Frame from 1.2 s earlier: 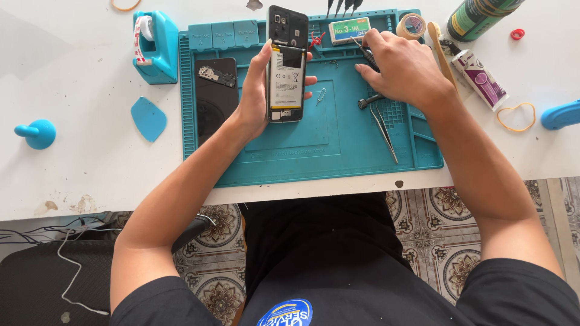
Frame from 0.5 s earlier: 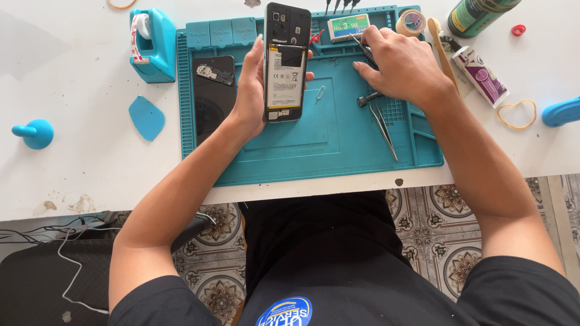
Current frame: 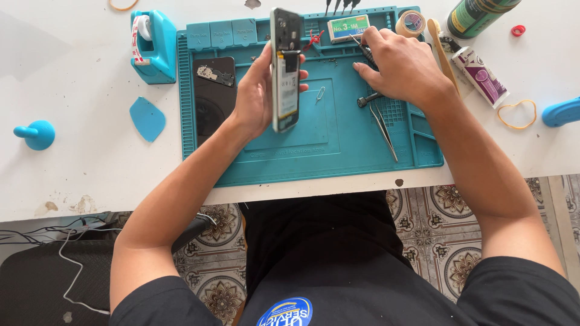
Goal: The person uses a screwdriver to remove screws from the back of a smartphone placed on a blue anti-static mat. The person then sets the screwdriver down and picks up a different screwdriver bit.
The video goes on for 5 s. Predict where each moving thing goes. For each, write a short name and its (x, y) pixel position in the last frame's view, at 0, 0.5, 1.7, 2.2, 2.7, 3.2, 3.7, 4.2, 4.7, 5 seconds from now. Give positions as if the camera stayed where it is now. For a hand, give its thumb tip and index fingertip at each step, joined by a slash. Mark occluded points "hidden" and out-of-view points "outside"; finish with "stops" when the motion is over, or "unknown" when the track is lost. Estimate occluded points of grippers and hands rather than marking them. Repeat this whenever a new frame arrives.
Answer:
smartphone with back cover removed: (285, 70) (298, 84) (307, 83) (281, 67) (251, 73) (254, 76) (250, 77) (253, 77) stops
black and silver precision screwdriver: (370, 57) (370, 57) (370, 57) (370, 57) (370, 57) (370, 57) (371, 58) (406, 14) outside outside
left hand: (263, 45)/(298, 46) (305, 75)/(304, 61) (298, 85)/(315, 74) (268, 54)/(284, 60) (231, 41)/(266, 67) (236, 42)/(268, 68) (233, 43)/(267, 69) (236, 44)/(268, 69) stops
right hand: (360, 66)/(370, 39) (359, 65)/(370, 41) (313, 102)/(299, 119) (374, 44)/(382, 49) (403, 67)/(408, 63) (371, 82)/(386, 70) (378, 68)/(384, 63) (393, 16)/(404, 12) outside outside

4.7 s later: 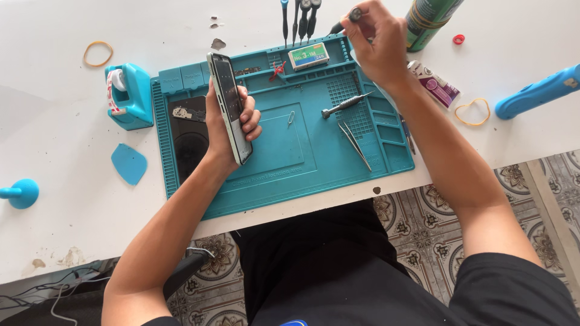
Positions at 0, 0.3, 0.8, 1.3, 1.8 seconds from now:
black and silver precision screwdriver: (343, 24) (335, 26) (326, 15) (320, 20) (320, 20)
black and silver precision screwdriver: (346, 104) (346, 104) (346, 104) (346, 104) (344, 85)
right hand: (330, 7)/(339, 6) (320, 5)/(331, 3) outside (317, 43)/(323, 30) (338, 94)/(337, 85)

